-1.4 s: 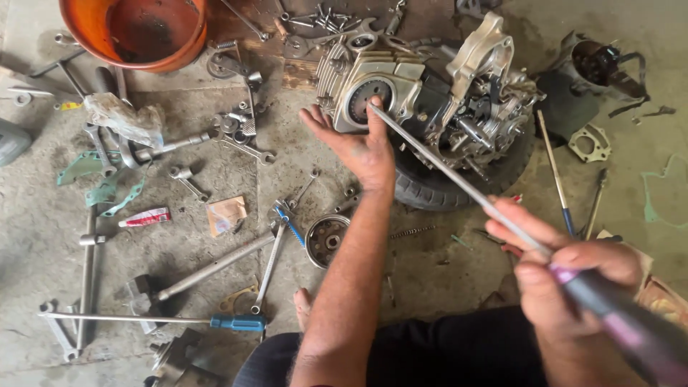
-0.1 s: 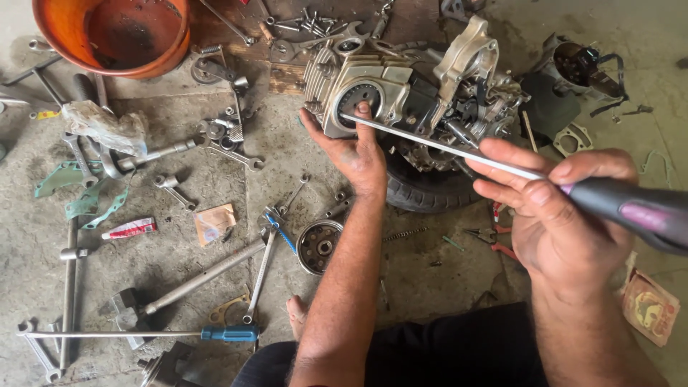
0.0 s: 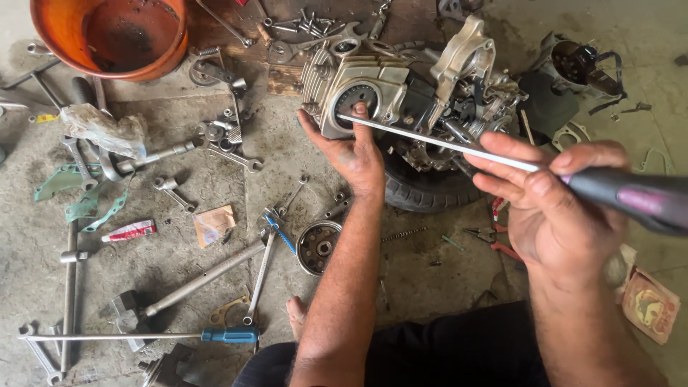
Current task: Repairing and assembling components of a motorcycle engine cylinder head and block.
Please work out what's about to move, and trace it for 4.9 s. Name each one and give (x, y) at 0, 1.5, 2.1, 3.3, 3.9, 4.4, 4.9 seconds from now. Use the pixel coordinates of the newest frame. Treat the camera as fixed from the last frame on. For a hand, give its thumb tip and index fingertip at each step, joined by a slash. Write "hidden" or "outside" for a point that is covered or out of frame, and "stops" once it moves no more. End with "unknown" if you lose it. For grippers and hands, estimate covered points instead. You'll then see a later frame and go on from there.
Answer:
long screwdriver with black and purple handle: (534, 169) (484, 261) (396, 254) (494, 243) (420, 263) (431, 272) (455, 306)
dark camshaft sprocket: (358, 104) (359, 103) (360, 104) (373, 107) (372, 106) (378, 104) (410, 104)
left hand: (361, 111)/(300, 113) (350, 99)/(300, 91) (352, 98)/(303, 89) (371, 110)/(318, 86) (364, 107)/(312, 85) stops
right hand: (541, 179)/(557, 167) (454, 275)/(478, 269) (339, 263)/(386, 249) (451, 230)/(471, 243) (373, 268)/(409, 270) (381, 280)/(421, 283) (423, 347)/(473, 343)

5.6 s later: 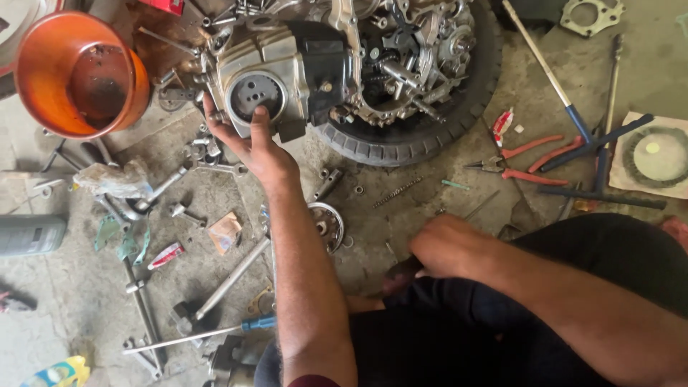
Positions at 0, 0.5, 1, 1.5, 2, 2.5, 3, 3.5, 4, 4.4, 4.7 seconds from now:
long screwdriver with black and purple handle: (446, 245) (436, 223) (451, 223) (459, 224) (458, 225) (459, 223) (454, 237) stops
dark camshaft sprocket: (256, 97) (280, 90) stops
left hand: (261, 113)/(203, 99) (254, 120)/(205, 102) (310, 177)/(279, 158) (306, 169)/(275, 154) (307, 171)/(274, 155) (303, 170)/(270, 154) (292, 169)/(260, 151) (287, 169)/(254, 153) (284, 169)/(253, 153) (275, 169)/(248, 154) (274, 170)/(246, 153)
right hand: (423, 279)/(426, 257) (410, 257)/(411, 237) (412, 250)/(418, 232) (418, 250)/(426, 235) (418, 254)/(425, 238) (420, 249)/(426, 236) (415, 219)/(436, 214) (413, 96)/(427, 90) (413, 90)/(426, 86) stops

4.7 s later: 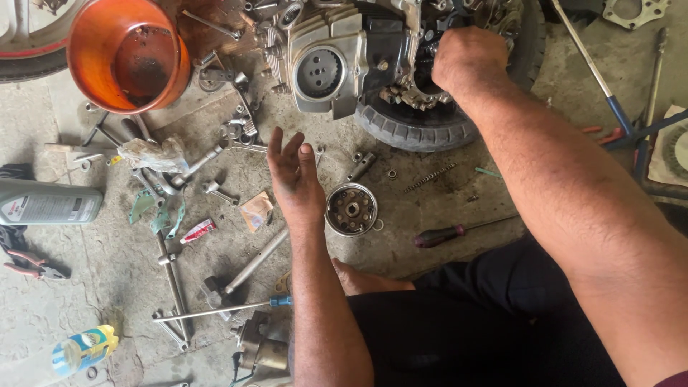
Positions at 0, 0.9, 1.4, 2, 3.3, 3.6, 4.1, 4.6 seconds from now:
left hand: (306, 147)/(278, 131) (308, 148)/(278, 133) (307, 147)/(276, 130) (320, 139)/(288, 124) (328, 144)/(294, 127) stops
right hand: (452, 66)/(464, 67) (448, 67)/(461, 65) (456, 34)/(453, 64) (496, 50)/(477, 44) (484, 39)/(465, 38) (486, 39)/(468, 36) (485, 39)/(463, 38) (485, 39)/(460, 39)

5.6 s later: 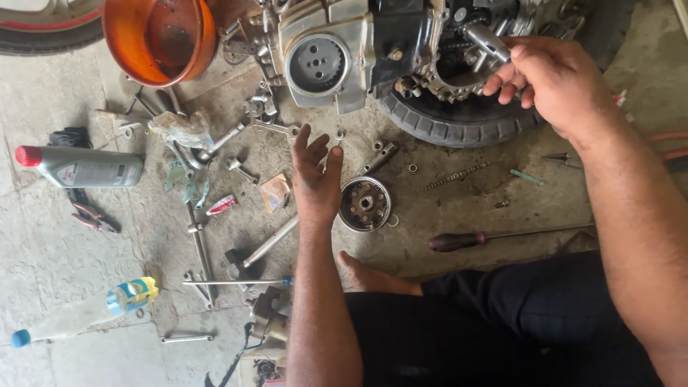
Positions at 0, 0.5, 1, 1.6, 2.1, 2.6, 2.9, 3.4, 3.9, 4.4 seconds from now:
left hand: (337, 148)/(304, 127) (331, 149)/(296, 126) (317, 146)/(276, 129) (310, 144)/(269, 129) (314, 141)/(277, 130) (379, 174)/(351, 142) (381, 184)/(359, 158) (367, 193)/(349, 161) (343, 175)/(322, 147) (335, 169)/(310, 141)
right hand: (520, 51)/(494, 50) (522, 57)/(498, 70) (529, 52)/(508, 61) (541, 33)/(519, 49) (543, 25)/(525, 46) (526, 29)/(508, 70) (535, 34)/(531, 66) (544, 30)/(515, 39) (544, 24)/(523, 32) (529, 34)/(499, 54)

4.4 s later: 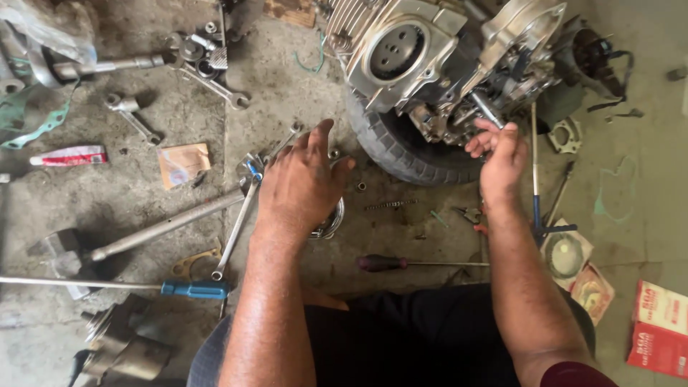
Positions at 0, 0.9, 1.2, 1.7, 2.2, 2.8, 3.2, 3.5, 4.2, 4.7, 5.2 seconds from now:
round metal flywheel rotor: (328, 216) (328, 216) (328, 216) (328, 216) (328, 216) (328, 216) (328, 216) (328, 216) (300, 195) (316, 199) (367, 175)
left hand: (349, 163)/(322, 121) (345, 155)/(320, 115) (343, 153)/(317, 114) (343, 154)/(320, 110) (336, 159)/(312, 119) (337, 154)/(311, 114) (336, 156)/(309, 115) (343, 158)/(316, 114) (302, 182)/(283, 180) (323, 180)/(295, 186) (356, 127)/(379, 147)
right hand: (515, 124)/(478, 126) (398, 220)/(400, 219) (391, 225)/(392, 224) (381, 226)/(383, 224) (380, 224)/(381, 224) (378, 225)/(376, 218) (352, 223)/(354, 201) (342, 220)/(344, 203) (324, 198)/(316, 193) (336, 201)/(323, 182) (386, 170)/(370, 149)

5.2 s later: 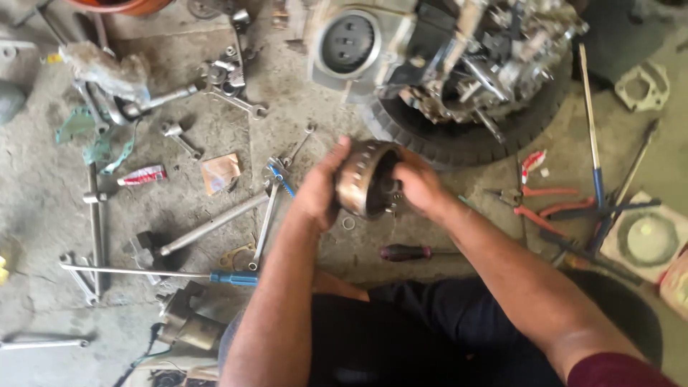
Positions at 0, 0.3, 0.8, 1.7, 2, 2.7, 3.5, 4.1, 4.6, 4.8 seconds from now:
round metal flywheel rotor: (368, 178) (365, 182) (355, 182) (362, 178) (364, 176) (365, 188) (364, 177) (347, 184) stops
left hand: (342, 137)/(374, 151) (339, 148)/(372, 153) (326, 159)/(341, 154) (335, 156)/(361, 155) (333, 155)/(354, 151) (363, 150)/(358, 151) (383, 145)/(353, 146) (360, 150)/(333, 166) (369, 160)/(344, 158) (372, 158)/(348, 154)
right hand: (394, 170)/(377, 151) (394, 163)/(380, 146) (361, 200)/(370, 135) (363, 206)/(376, 130) (362, 206)/(379, 129) (388, 182)/(378, 149) (352, 197)/(362, 153) (335, 210)/(366, 149) (341, 214)/(366, 155) (346, 206)/(374, 152)

